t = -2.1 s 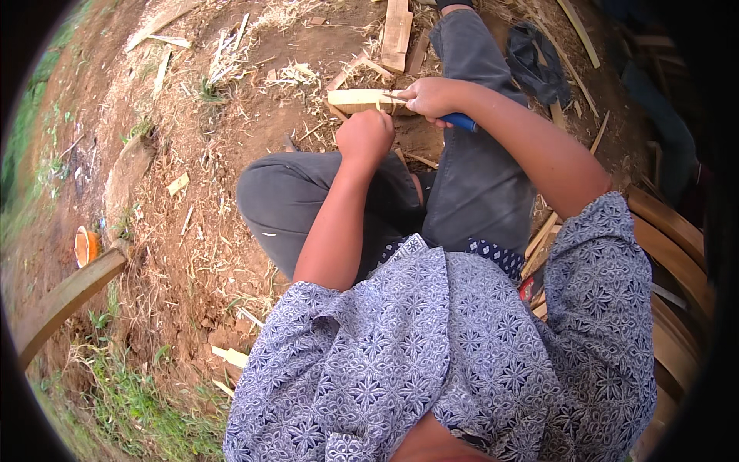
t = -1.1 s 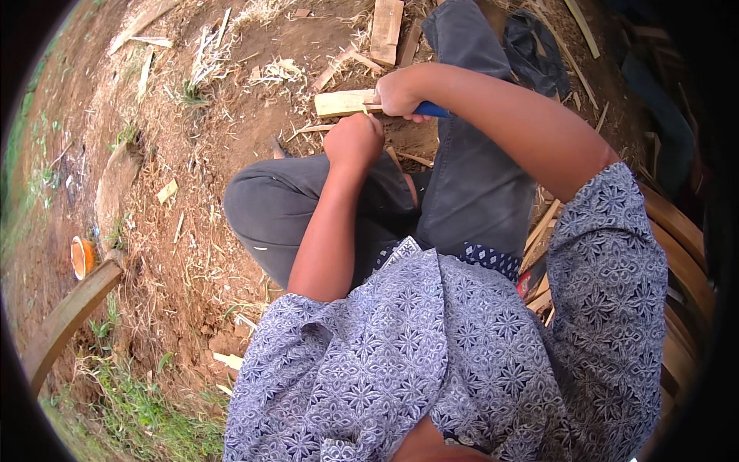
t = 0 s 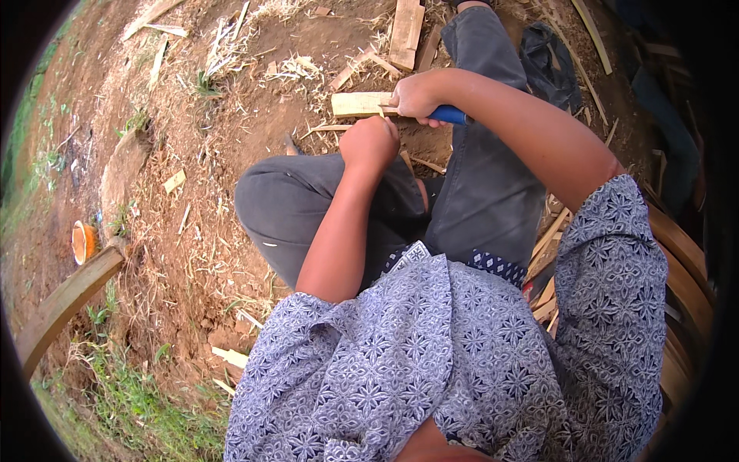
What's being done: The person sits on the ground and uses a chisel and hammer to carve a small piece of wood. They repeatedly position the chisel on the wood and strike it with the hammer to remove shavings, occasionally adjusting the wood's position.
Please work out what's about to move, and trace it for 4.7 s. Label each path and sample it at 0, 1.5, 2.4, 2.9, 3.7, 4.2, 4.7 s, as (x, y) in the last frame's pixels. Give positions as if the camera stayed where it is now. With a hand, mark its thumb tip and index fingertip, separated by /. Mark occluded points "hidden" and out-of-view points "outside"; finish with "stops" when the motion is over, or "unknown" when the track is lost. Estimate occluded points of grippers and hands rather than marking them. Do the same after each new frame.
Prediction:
blue-handled chisel: (425, 112) (425, 111) (426, 111) (426, 111) (419, 116) (404, 115) (433, 113)
left hand: (390, 119)/(379, 136) (386, 118)/(376, 135) (376, 117)/(367, 128) (380, 129)/(375, 135) (382, 135)/(379, 140) (382, 133)/(378, 141) (388, 127)/(381, 141)
right hand: (409, 107)/(391, 103) (410, 109)/(398, 104) (397, 118)/(390, 111) (420, 112)/(408, 112) (417, 115)/(404, 110) (401, 118)/(400, 117) (407, 112)/(406, 108)

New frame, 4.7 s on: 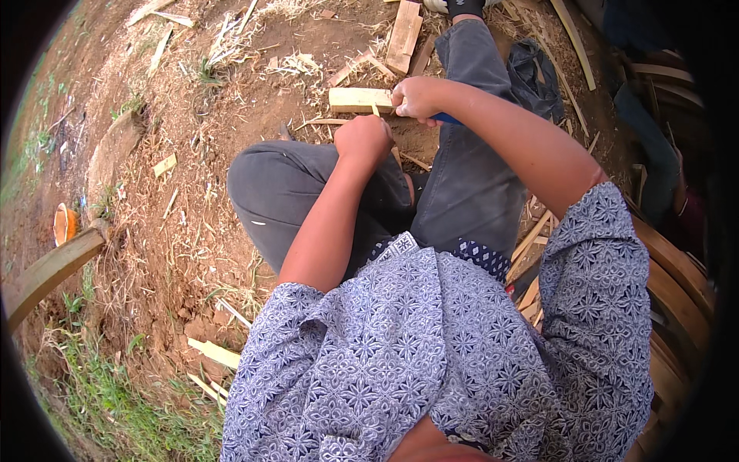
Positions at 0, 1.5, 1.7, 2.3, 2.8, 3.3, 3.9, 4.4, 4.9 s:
blue-handled chisel: (425, 113) (419, 114) (409, 113) (423, 117) (412, 120) (418, 114) (407, 116) (423, 122) (410, 115)

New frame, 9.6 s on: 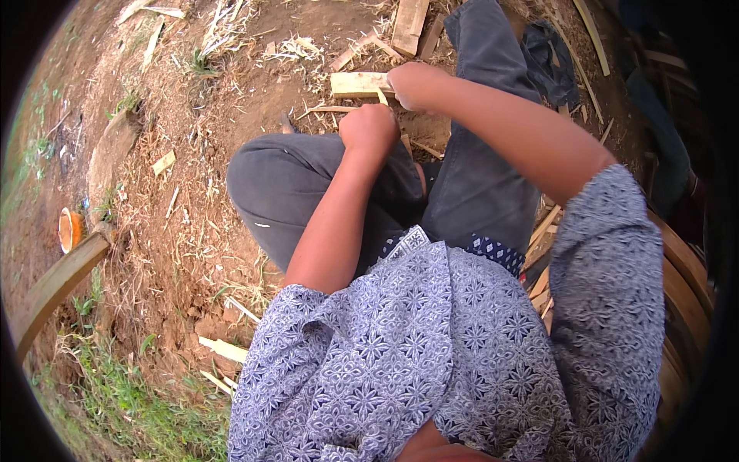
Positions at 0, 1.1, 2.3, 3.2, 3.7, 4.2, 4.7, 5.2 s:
blue-handled chisel: (413, 98) (434, 96) (433, 102) (425, 102) (434, 100) (427, 98) (415, 97) (430, 103)

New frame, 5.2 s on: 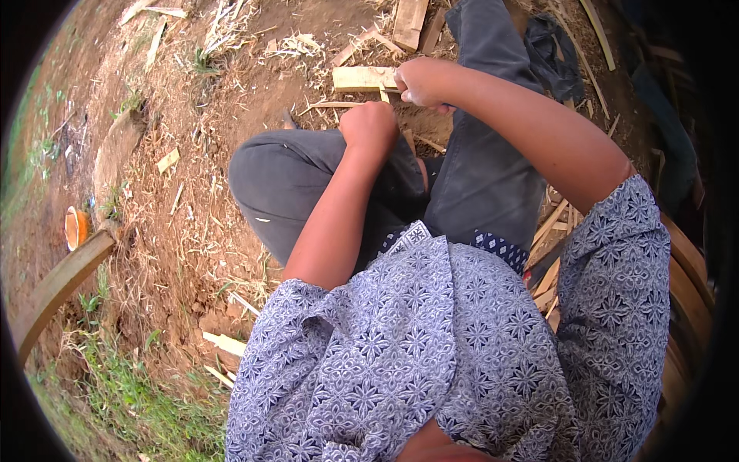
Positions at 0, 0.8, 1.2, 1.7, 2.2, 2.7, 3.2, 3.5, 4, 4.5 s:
blue-handled chisel: (430, 98) (434, 99) (429, 97) (422, 94) (440, 101) (415, 88) (403, 86) (406, 88) (417, 116) (436, 135)
small thin wooden stick: (385, 95) (382, 92) (381, 93) (381, 92) (380, 93) (377, 61) (364, 58) (367, 55) (373, 85) (377, 89)
left hand: (386, 114)/(380, 123) (391, 104)/(381, 122) (390, 101)/(379, 119) (390, 98)/(379, 117) (387, 97)/(377, 115) (399, 99)/(372, 95) (363, 50)/(357, 41) (365, 55)/(362, 49) (364, 102)/(360, 101) (376, 113)/(374, 110)
right hand: (414, 96)/(418, 97) (409, 94)/(410, 92) (403, 91)/(405, 89) (409, 87)/(406, 88) (407, 93)/(409, 91) (386, 56)/(388, 65) (372, 65)/(373, 69) (374, 62)/(373, 63) (399, 91)/(389, 77) (415, 117)/(398, 105)

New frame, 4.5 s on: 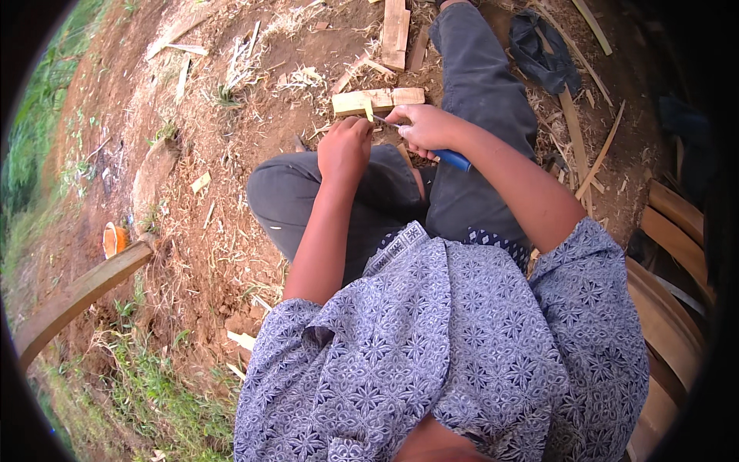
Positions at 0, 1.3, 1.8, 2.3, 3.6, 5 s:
blue-handled chisel: (426, 144) (422, 128) (417, 130) (421, 126) (392, 133) (391, 145)
small thin wooden stick: (368, 110) (397, 107) (395, 122) (399, 115) (352, 114) (341, 101)
left hand: (369, 130)/(368, 128) (398, 152)/(396, 144) unknown
right hand: (403, 130)/(390, 122) (395, 104)/(400, 104) (391, 119)/(394, 111) (377, 125)/(381, 118) (373, 106)/(376, 112) (372, 127)/(375, 114)

